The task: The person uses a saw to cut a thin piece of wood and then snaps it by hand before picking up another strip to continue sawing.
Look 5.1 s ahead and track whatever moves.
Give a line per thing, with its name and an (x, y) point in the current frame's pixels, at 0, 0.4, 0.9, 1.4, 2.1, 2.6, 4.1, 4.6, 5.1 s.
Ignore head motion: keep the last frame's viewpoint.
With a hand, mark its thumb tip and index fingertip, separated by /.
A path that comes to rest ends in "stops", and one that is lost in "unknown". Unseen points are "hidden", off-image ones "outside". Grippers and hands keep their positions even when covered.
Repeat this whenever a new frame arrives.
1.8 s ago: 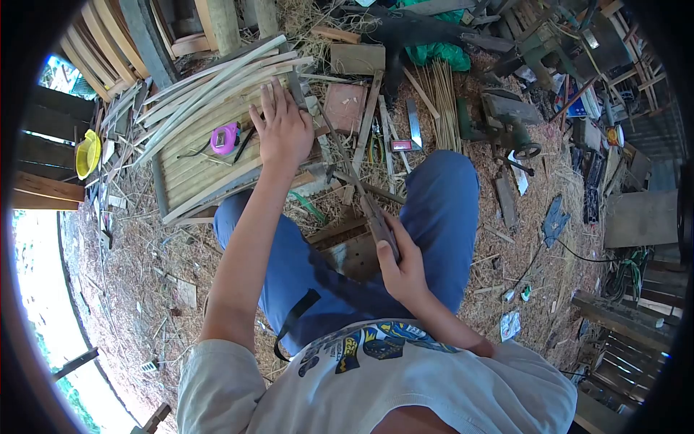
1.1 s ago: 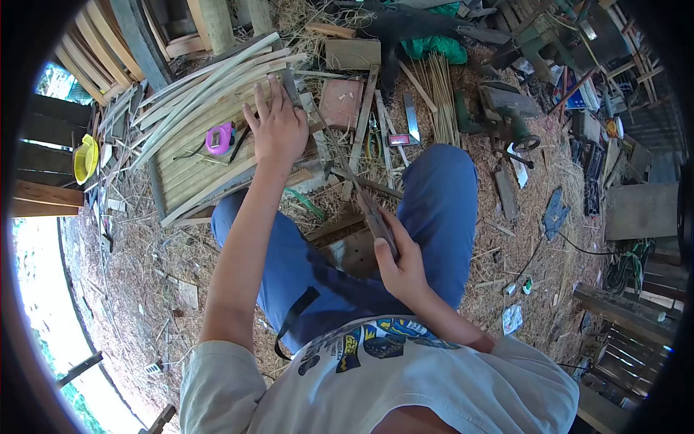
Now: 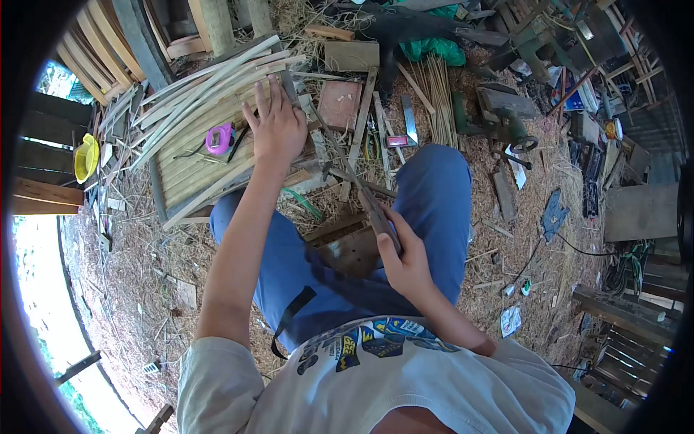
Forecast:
hand saw with brown wooden handle: (356, 180) (352, 172) (333, 139) (352, 183) (354, 185) (344, 165) (344, 169) (363, 176) (363, 162)
right hand: (377, 230)/(380, 202) (375, 221)/(379, 191) (357, 196)/(361, 168) (367, 226)/(374, 195) (370, 233)/(376, 202) (362, 217)/(366, 190) (361, 227)/(367, 197) (387, 223)/(388, 193) (394, 207)/(393, 183)

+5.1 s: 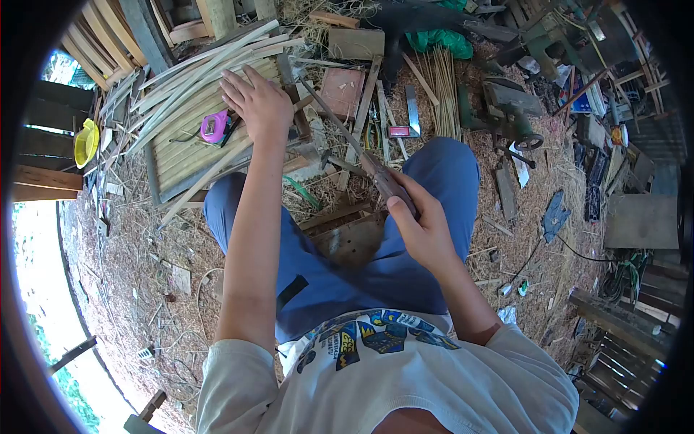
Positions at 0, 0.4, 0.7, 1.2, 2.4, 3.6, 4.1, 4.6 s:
hand saw with brown wooden handle: (359, 150) (356, 148) (356, 162) (333, 131) (354, 163) (339, 137) (340, 138) (333, 137)
thin pale wood strip: (233, 154) (232, 147) (231, 146) (231, 146) (233, 145) (233, 146) (234, 144) (237, 134)
left hand: (268, 81)/(243, 65) (270, 79)/(244, 64) (271, 78)/(247, 63) (273, 78)/(252, 63) stops
right hand: (390, 198)/(390, 173) (391, 202)/(389, 177) (380, 215)/(381, 187) (355, 188)/(363, 157) (372, 212)/(377, 179) (364, 193)/(367, 165) (364, 190)/(370, 160) (334, 193)/(347, 163)

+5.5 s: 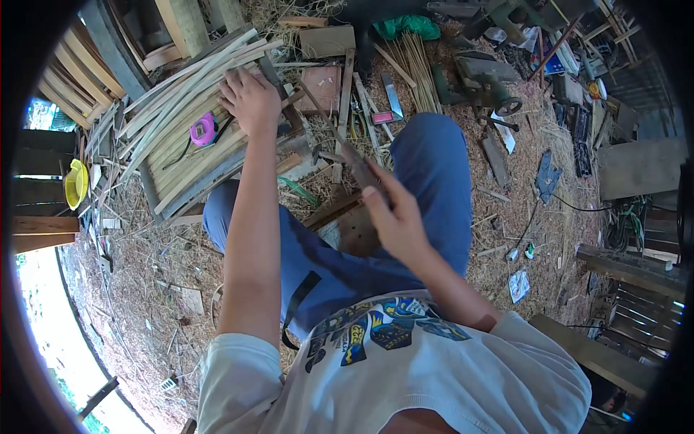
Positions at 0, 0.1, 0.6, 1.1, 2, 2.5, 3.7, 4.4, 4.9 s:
hand saw with brown wooden handle: (340, 141) (348, 139) (340, 138) (348, 155) (344, 135) (351, 129) (335, 124) (333, 119) (341, 129)
left hand: (257, 73)/(238, 67) (249, 70)/(231, 64) (245, 77)/(219, 76) (239, 75)/(216, 76) (239, 74)/(221, 79) (242, 74)/(220, 75) (243, 78)/(232, 74) stops
right hand: (363, 190)/(367, 162) (374, 179)/(372, 157) (363, 186)/(362, 161) (367, 202)/(368, 173) (372, 173)/(367, 153) (378, 165)/(375, 146) (362, 169)/(361, 146) (355, 157)/(356, 132) (359, 168)/(361, 140)

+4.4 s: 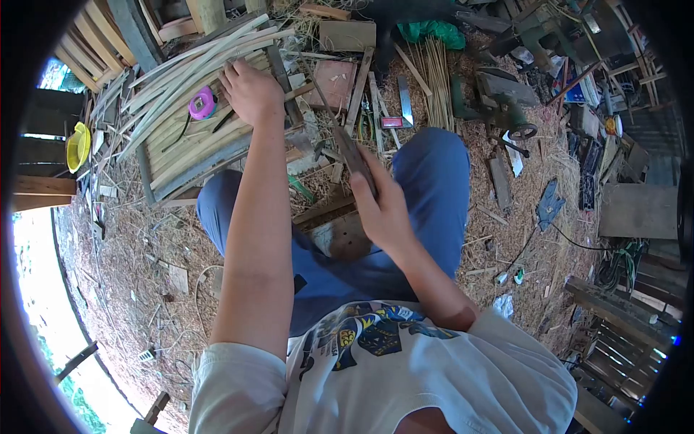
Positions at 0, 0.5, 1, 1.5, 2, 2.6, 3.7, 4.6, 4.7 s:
hand saw with brown wooden handle: (336, 127) (343, 139) (328, 110) (340, 128) (338, 129) (327, 108) (332, 117) (336, 114) (338, 119)
right hand: (354, 172)/(359, 143) (356, 184)/(363, 153) (349, 166)/(355, 136) (358, 174)/(362, 146) (355, 184)/(359, 157) (344, 153)/(351, 130) (352, 163)/(357, 143) (356, 155)/(358, 138) (358, 165)/(362, 144)

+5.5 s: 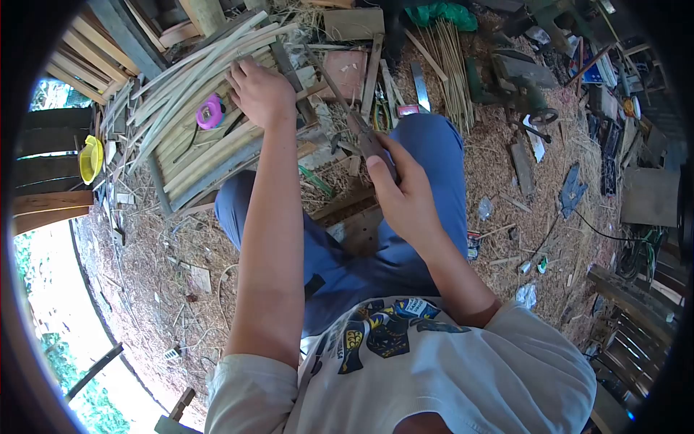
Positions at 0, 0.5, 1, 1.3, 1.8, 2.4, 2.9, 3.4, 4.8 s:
hand saw with brown wooden handle: (350, 114) (330, 89) (361, 150) (357, 144) (344, 108) (364, 144) (343, 107) (384, 181) (456, 162)
thin pale wood strip: (243, 130) (239, 128) (239, 129) (240, 127) (241, 127) (240, 127) (241, 129) (240, 131) (264, 105)
left hand: (260, 66)/(248, 61) (257, 66)/(246, 61) (256, 64)/(246, 57) (256, 65)/(245, 60) (257, 67)/(247, 62) (256, 66)/(247, 62) (256, 65)/(247, 61) (257, 64)/(248, 61) (300, 95)/(300, 80)
right hand: (367, 159)/(372, 137) (350, 137)/(357, 113) (375, 192)/(383, 158) (376, 195)/(383, 160) (364, 157)/(367, 129) (376, 186)/(381, 153) (357, 153)/(364, 123) (408, 238)/(412, 202) (397, 92)/(414, 50)

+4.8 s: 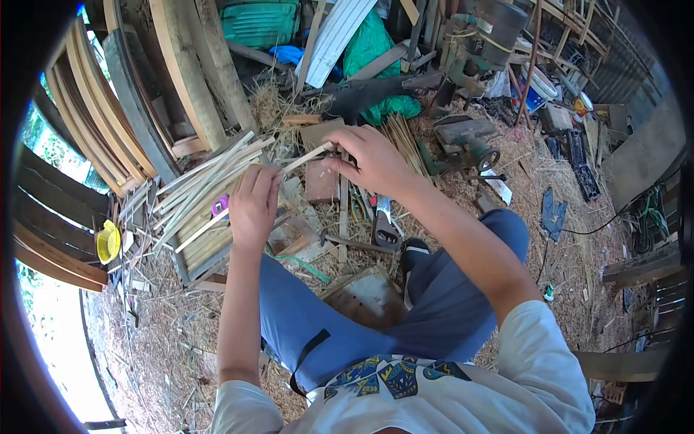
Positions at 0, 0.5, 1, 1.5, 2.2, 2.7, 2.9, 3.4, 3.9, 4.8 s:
thin pale wood strip: (258, 183) (282, 185) (295, 175) (293, 183) (289, 190) (286, 186) (292, 192) (288, 202) (295, 244) (300, 208)
left hand: (277, 179)/(276, 170) (308, 178)/(307, 167) (324, 169)/(319, 160) (316, 178)/(313, 168) (316, 192)/(308, 183) (323, 175)/(318, 171) (326, 178)/(321, 172) (323, 200)/(316, 194) (331, 261)/(310, 248) (320, 208)/(315, 200)
right hand: (326, 167)/(330, 141) (357, 157)/(372, 138) (363, 147)/(387, 133) (377, 153)/(369, 144) (380, 181)/(373, 176) (370, 159)/(385, 154) (371, 157)/(386, 154) (378, 196)/(386, 191) (390, 290)/(390, 268) (376, 197)/(392, 185)

